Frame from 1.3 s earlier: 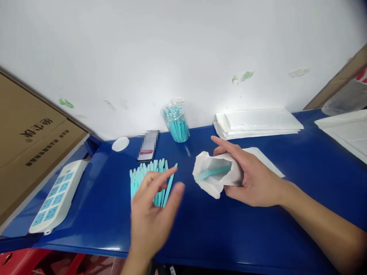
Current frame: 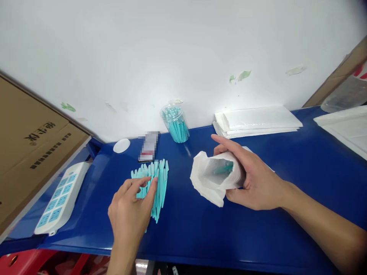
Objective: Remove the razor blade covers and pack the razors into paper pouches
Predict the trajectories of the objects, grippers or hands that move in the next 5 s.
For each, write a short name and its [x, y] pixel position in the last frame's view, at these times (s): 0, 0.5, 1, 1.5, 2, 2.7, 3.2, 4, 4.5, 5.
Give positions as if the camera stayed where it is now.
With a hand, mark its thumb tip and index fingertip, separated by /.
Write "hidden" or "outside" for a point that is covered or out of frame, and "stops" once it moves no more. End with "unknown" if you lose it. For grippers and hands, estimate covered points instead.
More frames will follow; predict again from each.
white paper pouch: [227, 173] [224, 175] [225, 174] [226, 172] [224, 177] [233, 164] [253, 119] stops
white paper pouch: [348, 130] [348, 130] [348, 130] [348, 130] [348, 130] [348, 130] [348, 130] [248, 187] [230, 182] [229, 173]
turquoise eyebrow razor: hidden hidden [149, 185] [110, 198] [219, 173] hidden hidden hidden hidden hidden
left hand: [155, 181]/[152, 180] [152, 179]/[152, 184] [156, 179]/[154, 184] [123, 192]/[121, 204] [203, 204]/[181, 168] [208, 173]/[190, 149] [239, 209]/[235, 180] [211, 176]/[213, 172] [204, 176]/[203, 174] [144, 198]/[135, 203]
right hand: [224, 186]/[211, 137] [217, 189]/[197, 151] [216, 189]/[196, 153] [218, 188]/[201, 146] [221, 191]/[208, 140] [258, 163]/[239, 138] [267, 129]/[286, 98] [242, 199]/[224, 160] [225, 191]/[207, 157] [216, 184]/[202, 155]

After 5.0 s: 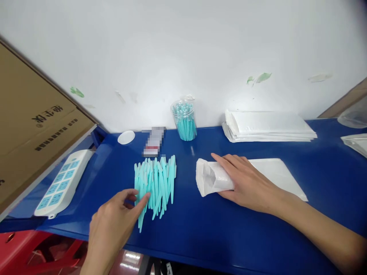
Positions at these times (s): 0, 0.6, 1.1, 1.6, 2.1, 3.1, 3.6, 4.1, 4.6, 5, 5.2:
white paper pouch: [247, 177] [250, 177] [249, 179] [250, 180] [245, 182] [245, 177] [260, 171] [251, 176] [244, 177] [248, 177] [247, 176]
turquoise eyebrow razor: hidden [131, 190] [220, 180] [215, 183] hidden hidden hidden hidden hidden hidden hidden
turquoise eyebrow razor: hidden hidden hidden [138, 203] [207, 178] [217, 186] hidden hidden hidden hidden hidden
turquoise eyebrow razor: hidden hidden hidden hidden hidden hidden [143, 184] [167, 187] [220, 183] hidden hidden
turquoise eyebrow razor: hidden hidden hidden hidden hidden hidden hidden hidden hidden [142, 189] [136, 178]
left hand: [147, 192]/[137, 196] [139, 184]/[137, 189] [153, 185]/[146, 179] [141, 188]/[132, 197] [187, 181]/[188, 181] [139, 182]/[133, 190] [148, 181]/[142, 191] [182, 176]/[175, 180] [141, 181]/[135, 186] [149, 184]/[144, 190] [137, 178]/[133, 181]
right hand: [222, 186]/[210, 155] [221, 188]/[213, 154] [223, 188]/[223, 147] [224, 193]/[214, 155] [224, 195]/[225, 152] [224, 195]/[217, 155] [226, 192]/[222, 151] [228, 196]/[226, 150] [227, 196]/[222, 152] stops

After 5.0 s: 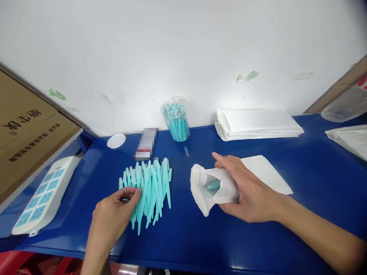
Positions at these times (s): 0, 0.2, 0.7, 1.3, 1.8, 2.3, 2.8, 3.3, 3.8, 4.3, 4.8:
turquoise eyebrow razor: [134, 196] [126, 184] [218, 181] hidden hidden hidden hidden hidden hidden hidden hidden
turquoise eyebrow razor: hidden hidden hidden [127, 193] [216, 185] hidden hidden hidden hidden hidden hidden
turquoise eyebrow razor: hidden hidden hidden hidden hidden [141, 201] [190, 184] [214, 186] hidden hidden hidden
turquoise eyebrow razor: hidden hidden hidden hidden hidden hidden hidden hidden [150, 185] [217, 186] hidden
left hand: [141, 189]/[136, 196] [127, 185]/[124, 188] [181, 200]/[176, 185] [130, 190]/[125, 196] [182, 194]/[174, 176] [145, 195]/[139, 206] [196, 191]/[200, 189] [155, 194]/[153, 198] [152, 183]/[148, 190] [186, 202]/[186, 194] [166, 180]/[163, 189]
right hand: [220, 196]/[212, 155] [220, 195]/[213, 154] [221, 194]/[220, 149] [220, 196]/[214, 154] [221, 195]/[217, 153] [219, 195]/[214, 155] [220, 196]/[218, 152] [221, 196]/[216, 154] [221, 196]/[213, 156] [224, 196]/[219, 152] [222, 196]/[214, 155]

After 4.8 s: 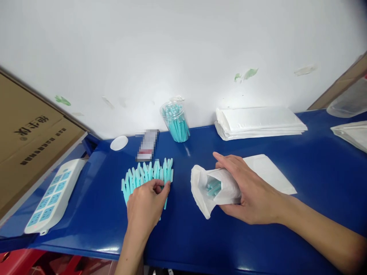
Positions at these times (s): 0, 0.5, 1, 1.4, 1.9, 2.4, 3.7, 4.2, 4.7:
white paper pouch: [240, 183] [240, 182] [242, 179] [244, 179] [241, 180] [232, 168] [257, 119] stops
white paper pouch: [352, 134] [352, 134] [352, 134] [352, 134] [352, 134] [352, 134] hidden hidden [243, 186]
turquoise eyebrow razor: [165, 183] [190, 193] [214, 182] hidden hidden hidden hidden hidden hidden
turquoise eyebrow razor: hidden [176, 177] [176, 177] [182, 178] [220, 187] hidden hidden hidden hidden
left hand: [167, 180]/[165, 190] [199, 193]/[201, 187] [178, 185]/[175, 189] [176, 186]/[178, 196] [201, 189]/[203, 172] [216, 172]/[217, 164] [249, 236]/[255, 224] [222, 193]/[209, 170] [206, 181]/[206, 171]
right hand: [222, 196]/[213, 155] [222, 195]/[216, 153] [223, 195]/[214, 153] [223, 192]/[213, 153] [224, 194]/[225, 145] [224, 193]/[256, 136] unknown

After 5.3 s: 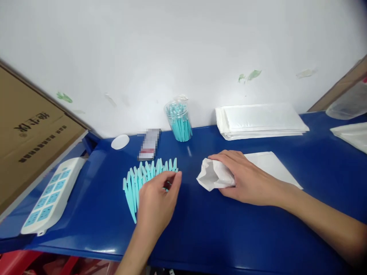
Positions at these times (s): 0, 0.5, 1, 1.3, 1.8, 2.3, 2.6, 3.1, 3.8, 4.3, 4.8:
white paper pouch: [247, 171] [256, 174] [259, 174] [259, 176] [255, 177] [252, 177] [254, 178] [245, 179] [249, 177] [242, 179] [246, 178]
turquoise eyebrow razor: hidden hidden [175, 184] [174, 182] [172, 168] [211, 181] [211, 183] hidden hidden hidden hidden
turquoise eyebrow razor: hidden hidden hidden hidden [175, 165] [175, 165] [176, 169] [222, 179] hidden hidden hidden
turquoise eyebrow razor: hidden hidden hidden hidden hidden hidden hidden hidden [160, 186] [164, 181] [216, 189]
left hand: [181, 173]/[179, 182] [162, 189]/[148, 172] [176, 185]/[172, 184] [177, 181]/[175, 183] [166, 168]/[164, 168] [171, 177]/[170, 177] [175, 172]/[174, 177] [210, 187]/[202, 167] [166, 182]/[162, 185] [157, 176]/[154, 179] [195, 197]/[189, 184]
right hand: [223, 184]/[208, 164] [218, 188]/[211, 154] [219, 190]/[210, 153] [224, 194]/[210, 153] [224, 197]/[214, 149] [224, 194]/[214, 149] [228, 191]/[210, 155] [228, 191]/[230, 140] [228, 193]/[210, 152] [232, 199]/[217, 154] [228, 195]/[217, 151]

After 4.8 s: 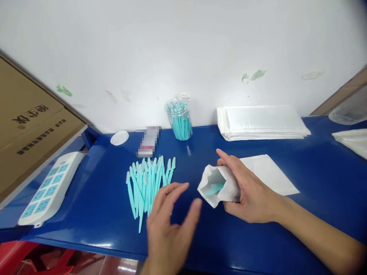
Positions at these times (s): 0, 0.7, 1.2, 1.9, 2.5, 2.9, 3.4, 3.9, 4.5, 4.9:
white paper pouch: [245, 180] [247, 180] [247, 181] [253, 179] [250, 179] stops
turquoise eyebrow razor: hidden [155, 194] [220, 184] hidden hidden hidden hidden hidden hidden hidden
turquoise eyebrow razor: [170, 176] [170, 176] [170, 176] [175, 180] [226, 178] hidden hidden hidden hidden hidden
turquoise eyebrow razor: hidden hidden hidden hidden [167, 182] [167, 182] [172, 179] [226, 187] [225, 181] [219, 186]
left hand: [193, 196]/[187, 183] [175, 185]/[173, 187] [232, 213]/[208, 166] [175, 176]/[176, 182] [214, 207]/[216, 184] [166, 177]/[163, 179] [167, 178]/[168, 184] [210, 193]/[212, 185] [160, 181]/[159, 186] [168, 179]/[168, 181]
right hand: [226, 196]/[217, 151] [225, 198]/[212, 154] [227, 198]/[220, 150] [225, 195]/[209, 156] [229, 193]/[229, 144] [227, 196]/[218, 152] [227, 197]/[216, 153] [226, 195]/[222, 149] [228, 193]/[224, 149] [226, 195]/[219, 152]

